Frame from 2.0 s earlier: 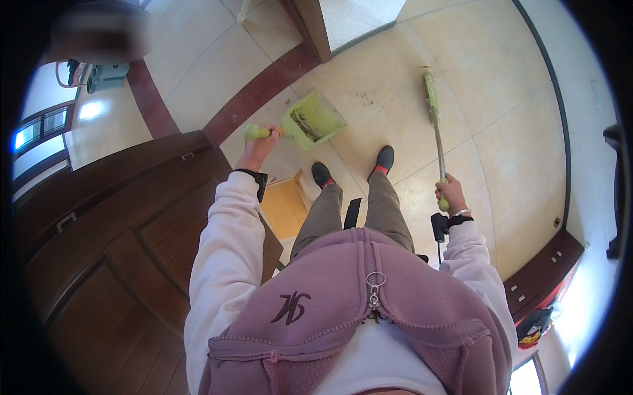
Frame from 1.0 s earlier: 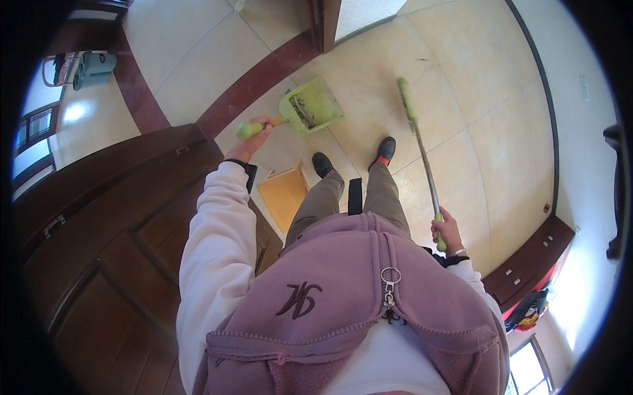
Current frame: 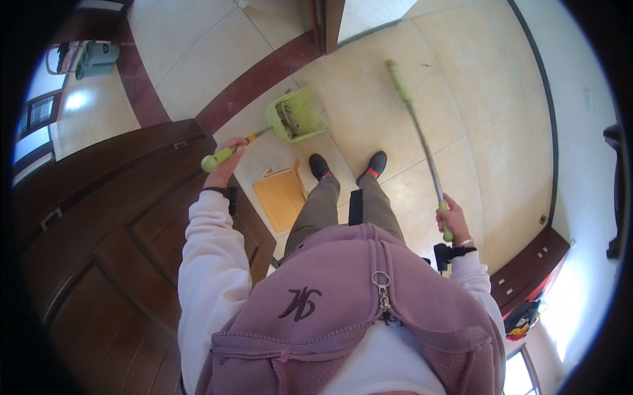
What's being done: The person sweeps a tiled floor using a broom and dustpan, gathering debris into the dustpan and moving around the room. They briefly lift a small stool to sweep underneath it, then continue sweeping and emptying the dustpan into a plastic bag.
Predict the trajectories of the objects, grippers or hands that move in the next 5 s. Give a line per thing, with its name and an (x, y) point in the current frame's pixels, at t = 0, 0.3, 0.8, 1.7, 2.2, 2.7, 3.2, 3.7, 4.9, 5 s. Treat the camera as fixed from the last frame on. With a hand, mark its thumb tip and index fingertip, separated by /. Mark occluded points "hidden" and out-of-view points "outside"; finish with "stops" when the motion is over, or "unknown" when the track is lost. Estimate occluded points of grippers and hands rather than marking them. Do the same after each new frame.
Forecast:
green broom with metal handle: (420, 133) (436, 118) (303, 133) (338, 90) (376, 243) (441, 297) (482, 285) (485, 297) (428, 334) (428, 335)
green long-handled dustpan: (294, 116) (274, 125) (276, 127) (272, 132) stops
left hand: (242, 147)/(243, 142) (217, 165)/(218, 160) (233, 156)/(235, 154) (315, 147)/(311, 148) (374, 185)/(388, 178) (444, 289)/(445, 286) (503, 268)/(505, 268) (499, 281)/(500, 280) (445, 328)/(443, 322) (445, 330)/(443, 325)
right hand: (438, 212)/(442, 194) (442, 165)/(445, 156) (357, 183)/(351, 170) (448, 51)/(424, 47) (395, 185)/(393, 184) (433, 309)/(431, 296) (347, 200)/(343, 194) (346, 245)/(345, 243) (373, 294)/(373, 288) (374, 301)/(374, 296)

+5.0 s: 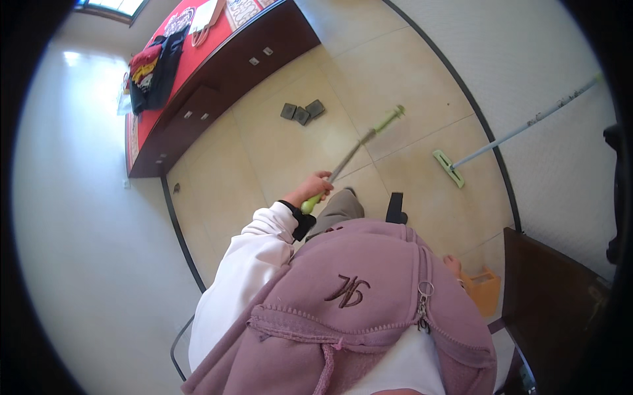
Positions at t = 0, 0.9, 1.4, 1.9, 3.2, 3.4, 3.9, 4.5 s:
green broom with metal handle: (355, 150) (350, 94) (342, 52) (382, 71) (378, 23) (373, 17) (421, 59) (452, 95)
left hand: (331, 186)/(331, 174) (337, 117)/(340, 116) (325, 76)/(327, 75) (353, 84)/(356, 84) (352, 38)/(356, 36) (360, 31)/(361, 31) (406, 82)/(405, 80) (410, 101)/(417, 96)
right hand: (446, 256)/(444, 257) (402, 247)/(404, 249) (408, 232)/(406, 233) (398, 206)/(400, 209) (397, 191)/(400, 197) (390, 193)/(392, 199) (393, 202)/(393, 206) (481, 182)/(488, 183)

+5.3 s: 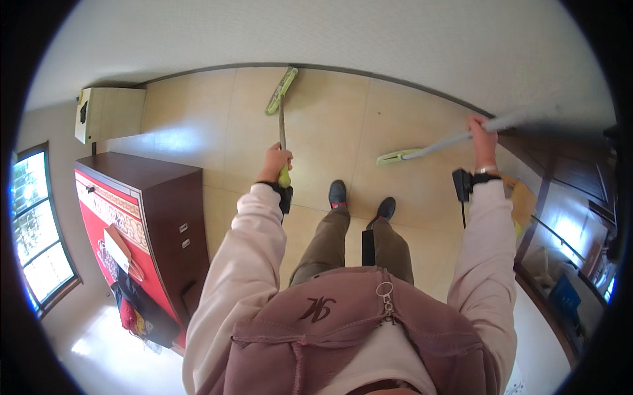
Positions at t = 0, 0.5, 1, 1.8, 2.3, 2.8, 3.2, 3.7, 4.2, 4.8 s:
green broom with metal handle: (282, 114) (384, 149) (442, 200) (419, 137) (485, 169) (479, 223) (379, 225) (393, 205) (481, 224) (440, 257)
green floor scrubber with grey pole: (457, 139) (515, 258) (523, 282) (516, 307) (519, 301) (520, 303) (517, 306) stops
left hand: (292, 156)/(288, 147) (392, 194)/(389, 190) (420, 246)/(416, 225) (424, 176)/(423, 173) (471, 208)/(468, 199) (455, 266)/(454, 245) (380, 268)/(367, 250) (408, 231)/(406, 227) (469, 261)/(468, 252) (431, 299)/(423, 282)
right hand: (472, 120)/(471, 121) (540, 260)/(539, 260) (528, 278)/(528, 277) (510, 300)/(511, 299) (517, 294)/(517, 293) (514, 294)/(515, 294) (507, 298)/(508, 297) (508, 304)/(508, 302) (514, 305)/(515, 304) (511, 301)/(511, 300)

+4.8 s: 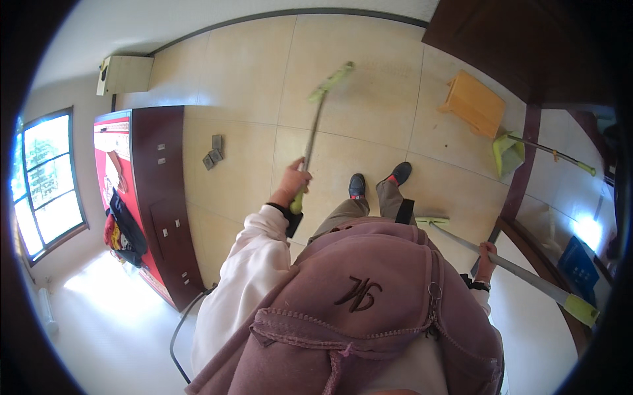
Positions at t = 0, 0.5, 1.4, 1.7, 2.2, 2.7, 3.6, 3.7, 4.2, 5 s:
green broom with metal handle: (316, 121) (276, 109) (393, 182) (315, 194) (339, 180) (454, 182) (407, 224) (383, 229) (397, 219) (514, 209)
green floor scrubber with grey pole: (497, 260) (487, 295) (508, 284) (512, 292) (511, 306) (510, 307) (486, 322) (482, 327) (471, 337) (482, 324)
left hand: (310, 177)/(305, 158) (292, 131)/(291, 133) (379, 231)/(373, 210) (324, 226)/(319, 218) (360, 197)/(360, 196) (459, 217)/(458, 216) (383, 252)/(383, 250) (370, 243)/(369, 245) (405, 214)/(402, 216) (517, 217)/(516, 218)
right hand: (482, 245)/(483, 245) (473, 278)/(476, 276) (492, 270)/(493, 267) (489, 277)/(491, 275) (486, 288)/(488, 287) (495, 290)/(496, 288) (489, 316)/(490, 313) (487, 321)/(487, 318) (477, 330)/(475, 329) (486, 314)/(484, 313)

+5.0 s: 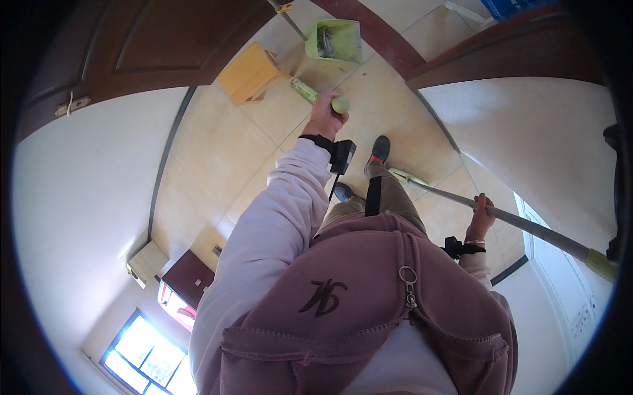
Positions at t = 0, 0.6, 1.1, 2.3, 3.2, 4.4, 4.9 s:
green broom with metal handle: (315, 97) (331, 78) (339, 80) (309, 75) (347, 94) (263, 93) (247, 84)
green floor scrubber with grey pole: (490, 210) (495, 189) (502, 167) (499, 200) stops
small wooden stool: (250, 74) (250, 74) (250, 74) (250, 74) (246, 77) (213, 153) (219, 159)
left hand: (335, 93)/(334, 96) (330, 65)/(332, 69) (342, 63)/(349, 70) (261, 97)/(264, 104) (235, 93)/(239, 90) (203, 172)/(205, 172) (207, 178)/(209, 181)
right hand: (482, 195)/(481, 195) (480, 177)/(485, 176) (486, 169)/(489, 173) (397, 102)/(397, 93) (391, 141)/(394, 136) (297, 84)/(302, 81) (281, 72)/(278, 66)

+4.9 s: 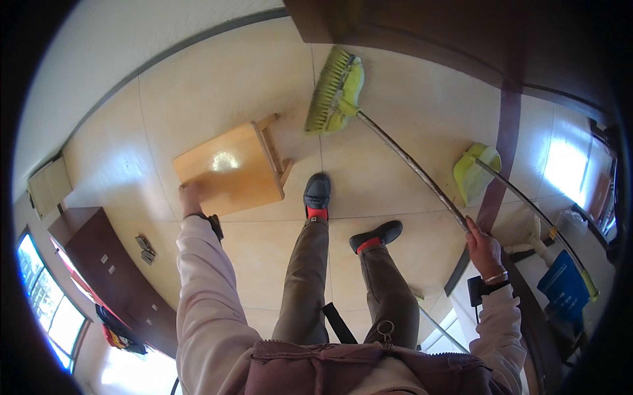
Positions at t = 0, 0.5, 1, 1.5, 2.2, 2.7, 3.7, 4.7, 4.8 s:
green broom with metal handle: (388, 140) (478, 184) (413, 194) (470, 260) (430, 297) (417, 317) (430, 301) (521, 284) (520, 282)
green long-handled dustpan: (477, 172) (477, 172) (477, 172) (477, 172) (477, 172) (481, 176) (417, 137) (427, 138) (425, 133)
left hand: (193, 182)/(191, 181) (251, 235)/(237, 224) (243, 253)/(237, 239) (278, 228)/(275, 213) (544, 220)/(553, 185) (556, 224)/(554, 215) (463, 167)/(453, 159) (417, 185)/(412, 172) (413, 182)/(408, 170)
right hand: (470, 236)/(470, 219) (500, 290)/(506, 275) (451, 261)/(448, 244) (477, 315)/(480, 305) (383, 359)/(384, 358) (354, 380)/(362, 362) (391, 307)/(393, 306) (494, 277)/(497, 276) (494, 275)/(497, 273)

